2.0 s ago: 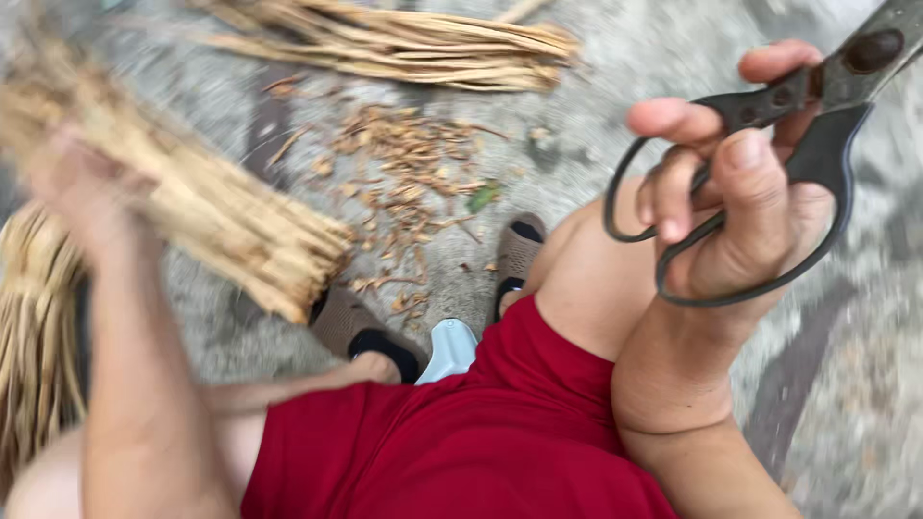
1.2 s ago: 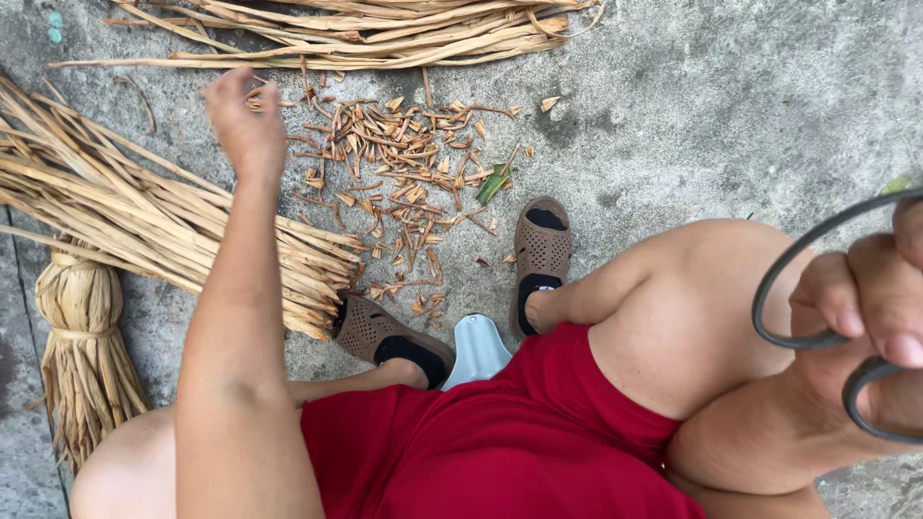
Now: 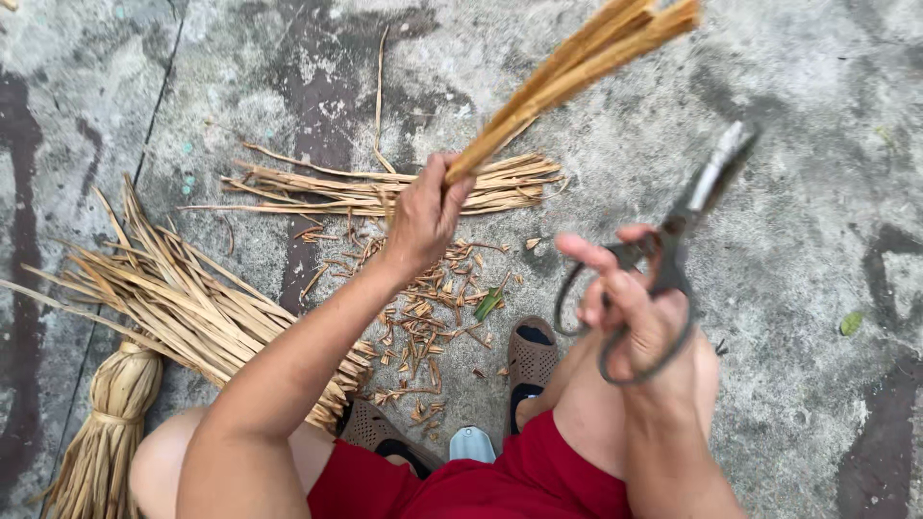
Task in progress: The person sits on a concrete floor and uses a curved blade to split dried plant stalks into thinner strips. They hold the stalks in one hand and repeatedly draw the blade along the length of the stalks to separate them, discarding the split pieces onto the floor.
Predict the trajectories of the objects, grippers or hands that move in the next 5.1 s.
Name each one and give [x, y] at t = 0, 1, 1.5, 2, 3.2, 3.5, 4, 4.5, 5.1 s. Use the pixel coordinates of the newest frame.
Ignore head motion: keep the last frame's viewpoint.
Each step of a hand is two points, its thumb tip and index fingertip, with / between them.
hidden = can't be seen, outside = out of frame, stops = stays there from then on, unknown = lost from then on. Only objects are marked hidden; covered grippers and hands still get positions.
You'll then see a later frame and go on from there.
black metal scissors: [669, 242] [674, 267] [654, 296] [642, 310] [617, 313] [597, 335] [600, 318] [599, 337] [594, 334]
small bunch of thick dried stalks: [512, 118] [601, 306] [618, 296] [607, 304] [526, 330] [510, 345] [513, 333] [511, 346] [510, 345]
green banknote: hidden hidden hidden hidden outside outside [4, 484] [26, 474] outside
left hand: [467, 177]/[465, 173] outside unknown
right hand: [616, 279]/[628, 235] [624, 281]/[641, 234] [600, 300]/[614, 250] [592, 307]/[612, 259] [580, 290]/[593, 272] [565, 309]/[579, 282] [563, 301]/[573, 278] [562, 313]/[573, 289] [556, 314]/[567, 291]

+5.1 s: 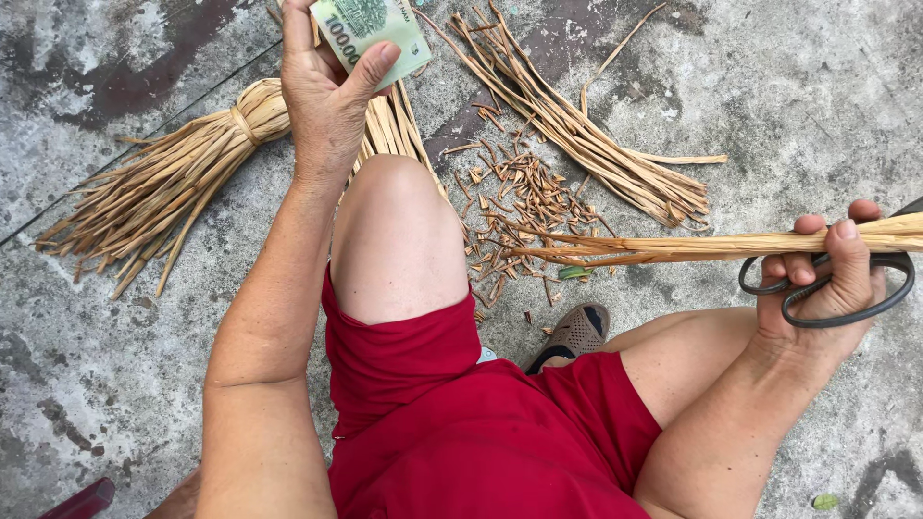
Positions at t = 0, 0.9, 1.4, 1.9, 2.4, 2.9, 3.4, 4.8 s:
black metal scissors: [858, 267] [865, 255] [868, 250] [900, 275] outside outside outside outside
small bunch of thick dried stalks: [743, 245] [759, 242] [798, 239] [882, 254] [910, 286] [885, 259] [894, 264] [866, 276]
green banknote: [371, 36] [354, 18] [452, 27] [486, 39] [439, 12] [389, 8] [357, 7] [310, 183]
left hand: [392, 47]/outside [347, 14]/[345, 22] [434, 50]/[405, 8] [437, 53]/[429, 43] [373, 18]/[363, 19] [349, 31]/[335, 32] [319, 30]/[306, 33] [333, 24]/[323, 9]
right hand: [842, 231]/[858, 222] [840, 223]/[864, 207] [833, 223]/[858, 205] [867, 230]/[909, 228] [905, 261]/outside [878, 234]/outside [882, 237]/outside [832, 229]/[912, 229]

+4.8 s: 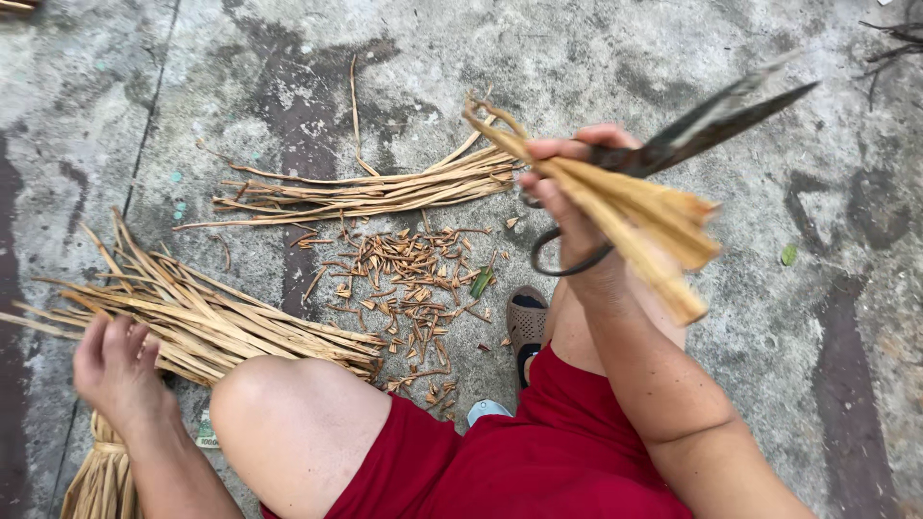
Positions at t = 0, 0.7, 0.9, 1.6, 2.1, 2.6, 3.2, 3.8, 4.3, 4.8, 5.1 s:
black metal scissors: [649, 159] [472, 146] [497, 151] [492, 124] [516, 121] [519, 123] [491, 143] [496, 139] [486, 151] [480, 159] [481, 159]
small bunch of thick dried stalks: [591, 187] [451, 193] [462, 189] [439, 224] [448, 234] [452, 235] [438, 236] [413, 244] [398, 230] [389, 230] [386, 226]
left hand: [116, 321]/[98, 315] [474, 227]/[411, 146] [496, 222]/[443, 137] [453, 202]/[456, 197] [458, 205]/[462, 198] [468, 210]/[468, 196] [452, 213]/[453, 209] [429, 199]/[425, 187] [408, 192]/[404, 179] [396, 190]/[392, 179] [392, 187]/[386, 174]
right hand: [544, 180]/[584, 137] [438, 208]/[443, 165] [454, 189]/[465, 147] [464, 166]/[477, 118] [482, 157]/[496, 121] [484, 157]/[498, 120] [466, 181]/[472, 142] [469, 179]/[474, 130] [457, 185]/[478, 135] [454, 201]/[472, 143] [455, 201]/[474, 143]

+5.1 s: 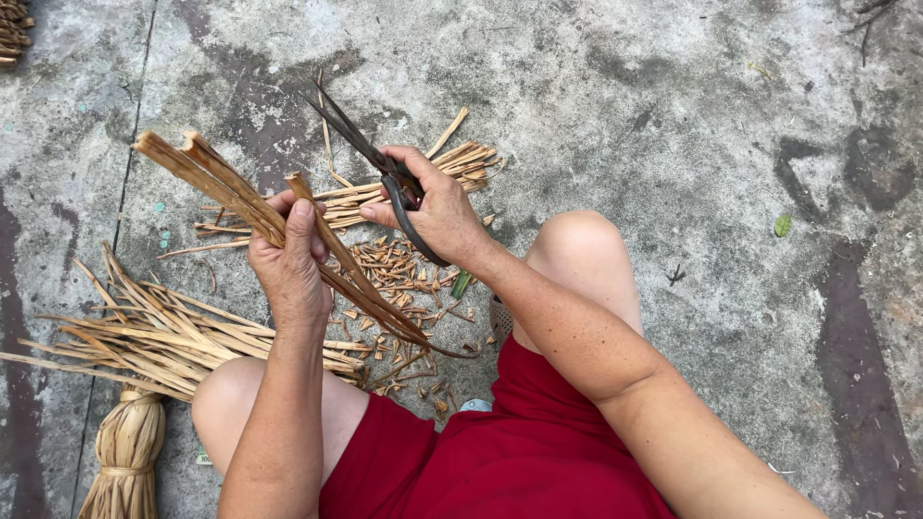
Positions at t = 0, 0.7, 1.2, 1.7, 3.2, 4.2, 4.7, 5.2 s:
black metal scissors: [387, 170] [382, 173] [380, 182] [369, 192] [373, 224] [374, 199] [414, 157] [418, 155]
small bunch of thick dried stalks: [303, 245] [297, 242] [296, 242] [293, 245] [320, 240] [337, 250] [376, 244] [381, 236]
left hand: [302, 207]/[298, 195] [303, 203]/[297, 193] [303, 202]/[298, 192] [302, 206]/[298, 195] [323, 200]/[327, 199] [347, 209]/[349, 206] [371, 217]/[386, 212] [375, 215]/[376, 216]
right hand: [363, 214]/[380, 154] [359, 218]/[377, 157] [354, 221]/[376, 167] [348, 241]/[366, 181] [346, 262]/[357, 211] [359, 244]/[363, 197] [387, 196]/[397, 152] [387, 204]/[394, 154]

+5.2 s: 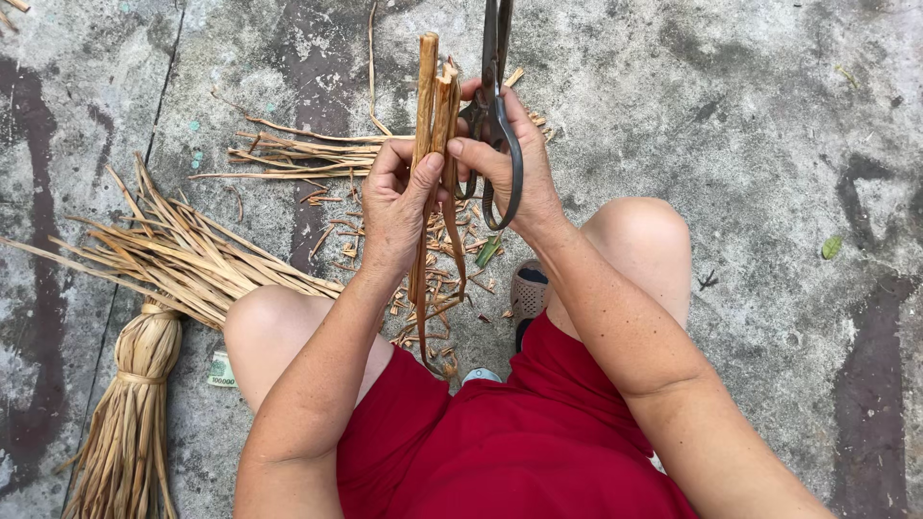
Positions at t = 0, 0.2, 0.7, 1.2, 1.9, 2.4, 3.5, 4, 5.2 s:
black metal scissors: [492, 98] [486, 100] [484, 102] [500, 101] [499, 109] [444, 157] [452, 158] [485, 129] [547, 96]
small bunch of thick dried stalks: [436, 180] [434, 178] [432, 181] [443, 189] [430, 185] [393, 184] [408, 183] [421, 192] [436, 189]
left hand: [434, 156]/[434, 157] [431, 156]/[434, 159] [438, 163]/[437, 153] [468, 190]/[468, 178] [455, 168]/[449, 158] [400, 142]/[402, 138] [418, 142]/[418, 139] [432, 152]/[433, 146] [443, 151]/[453, 147]
right hand: [450, 146]/[465, 93] [444, 145]/[463, 97] [447, 151]/[458, 97] [455, 138]/[473, 87] [452, 147]/[473, 99] [412, 205]/[442, 140] [418, 192]/[438, 159] [445, 164]/[462, 134] [485, 129]/[514, 90]

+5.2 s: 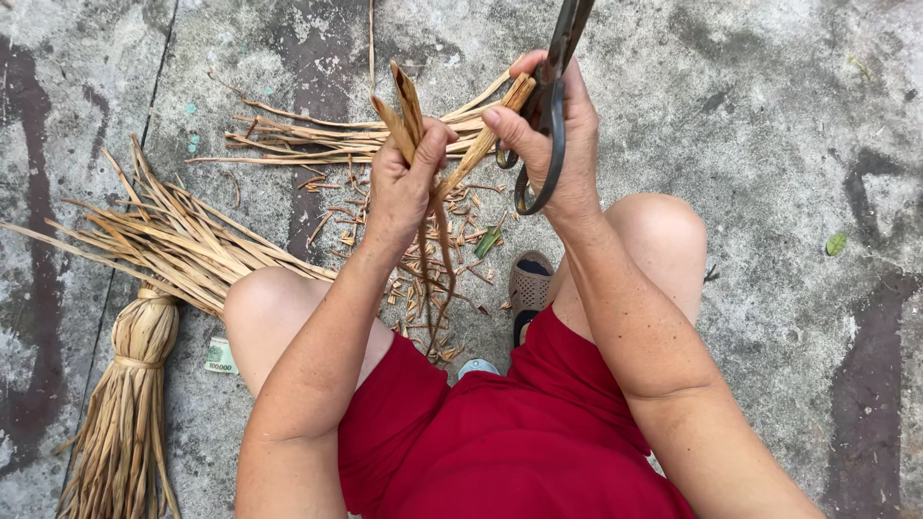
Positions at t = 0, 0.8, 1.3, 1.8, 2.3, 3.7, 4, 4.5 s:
black metal scissors: [549, 79] [538, 88] [489, 125] [456, 140] [462, 134] [535, 114] [487, 115] [566, 122]
small bunch of thick dried stalks: [433, 176] [389, 169] [416, 181] [414, 178] [423, 180] [451, 189] [459, 186] [454, 140]
left hand: [441, 136]/[452, 133] [398, 117]/[401, 110] [427, 132]/[431, 119] [417, 119]/[423, 117] [431, 124]/[433, 124] [498, 157]/[477, 126] [487, 164]/[440, 87] [424, 117]/[491, 134]
right hand: [484, 113]/[515, 72] [476, 124]/[507, 75] [442, 156]/[471, 93] [417, 188]/[449, 125] [424, 175]/[453, 132] [477, 136]/[508, 73] [447, 162]/[474, 106] [499, 147]/[532, 108]

